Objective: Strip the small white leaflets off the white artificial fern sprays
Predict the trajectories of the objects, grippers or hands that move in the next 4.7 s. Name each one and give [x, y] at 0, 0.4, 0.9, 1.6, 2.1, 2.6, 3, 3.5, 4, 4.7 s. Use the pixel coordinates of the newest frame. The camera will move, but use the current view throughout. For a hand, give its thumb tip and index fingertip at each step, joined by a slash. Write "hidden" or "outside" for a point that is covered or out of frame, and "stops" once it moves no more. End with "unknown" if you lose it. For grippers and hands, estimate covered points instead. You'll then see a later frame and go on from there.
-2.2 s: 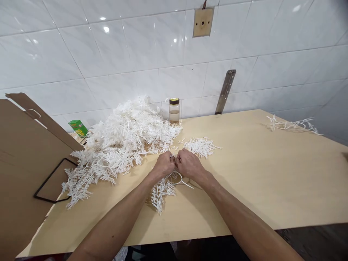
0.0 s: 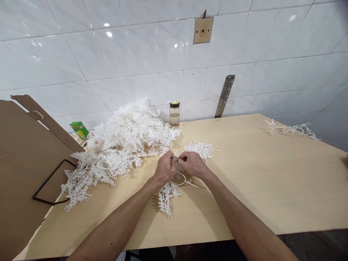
white artificial fern spray: [171, 184] [174, 182] [172, 184] [162, 181] [170, 181] [170, 182] [177, 172] [178, 174] [180, 168] [181, 166]
left hand: [175, 158]/[173, 162] [177, 154]/[174, 160] [176, 153]/[172, 158] [169, 150]/[166, 156] [174, 150]/[174, 158] [176, 150]/[171, 162] [162, 141]/[167, 146] [181, 165]/[181, 159] [182, 165]/[180, 165] [173, 164]/[182, 164]
right hand: [179, 161]/[180, 165] [193, 151]/[192, 154] [176, 159]/[176, 161] [173, 166]/[173, 169] [199, 147]/[199, 148] [173, 165]/[176, 170] [181, 157]/[183, 161] [181, 156]/[183, 159] [184, 150]/[188, 154] [185, 153]/[190, 156]

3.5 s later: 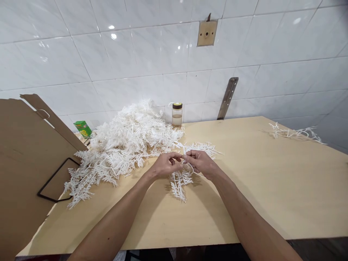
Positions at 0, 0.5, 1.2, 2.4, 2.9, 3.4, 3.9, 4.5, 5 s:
white artificial fern spray: [181, 175] [182, 169] [184, 167] [177, 163] [183, 163] [179, 164] [174, 166] [171, 165] [178, 168]
left hand: [183, 165]/[184, 159] [184, 166]/[182, 166] [175, 165]/[184, 165] [169, 154]/[167, 147] [183, 156]/[179, 157] [177, 153]/[173, 154] [175, 152]/[171, 157] [174, 149]/[171, 156] [181, 154]/[176, 160]
right hand: [183, 157]/[185, 160] [187, 151]/[191, 155] [187, 154]/[192, 157] [184, 157]/[185, 158] [187, 151]/[188, 152] [183, 155]/[185, 156] [177, 163]/[175, 160] [172, 169]/[170, 172] [184, 159]/[188, 162]

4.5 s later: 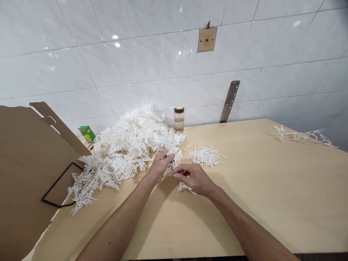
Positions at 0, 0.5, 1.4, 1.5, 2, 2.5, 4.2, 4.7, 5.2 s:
white artificial fern spray: [174, 170] [181, 173] [183, 179] [183, 179] [182, 177] [182, 178] stops
left hand: [177, 154]/[174, 161] [184, 159]/[179, 165] [186, 163]/[181, 170] [185, 163]/[181, 170] [184, 161]/[181, 167] [184, 162]/[181, 169] stops
right hand: [175, 175]/[173, 177] [188, 164]/[191, 167] [190, 163]/[188, 164] [190, 164]/[188, 166] [194, 158]/[194, 160] [188, 163]/[187, 165] [198, 156]/[196, 157] [187, 163]/[185, 166] [201, 158]/[198, 159]

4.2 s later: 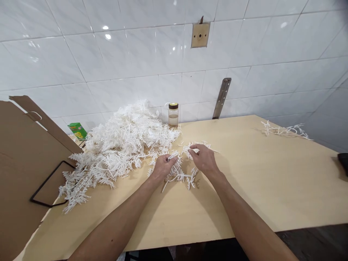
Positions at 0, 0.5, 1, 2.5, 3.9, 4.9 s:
right hand: [191, 151]/[190, 152] [181, 158]/[179, 161] [194, 153]/[192, 154] [187, 157]/[185, 161] [179, 161]/[178, 165] [189, 151]/[190, 154]

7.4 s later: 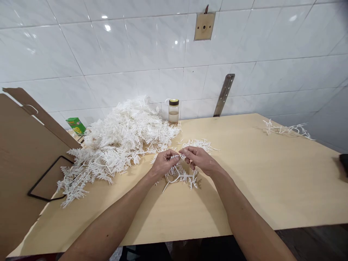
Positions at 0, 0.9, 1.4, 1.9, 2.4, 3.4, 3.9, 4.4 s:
left hand: [183, 158]/[179, 158] [180, 158]/[178, 157] [177, 155]/[172, 156] [176, 155]/[172, 161] [179, 154]/[176, 156] [181, 157]/[178, 161] [180, 159]/[178, 162] [179, 160]/[177, 163]
right hand: [183, 152]/[181, 156] [182, 159]/[181, 162] [179, 154]/[182, 157] [177, 154]/[181, 157] [175, 157]/[179, 159] [180, 156]/[180, 158] stops

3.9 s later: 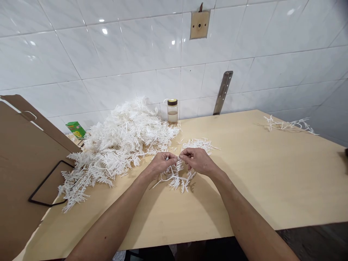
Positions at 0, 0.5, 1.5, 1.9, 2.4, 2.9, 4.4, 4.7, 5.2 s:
white artificial fern spray: [177, 175] [178, 175] [177, 172] [177, 172] [177, 173] [178, 174] [177, 169] stops
right hand: [181, 157]/[181, 161] [182, 159]/[182, 162] [196, 148]/[194, 148] [179, 157]/[177, 157] [179, 157]/[179, 160] [180, 158]/[178, 161] [180, 152]/[181, 153] [180, 153]/[181, 154] [180, 159]/[178, 160]

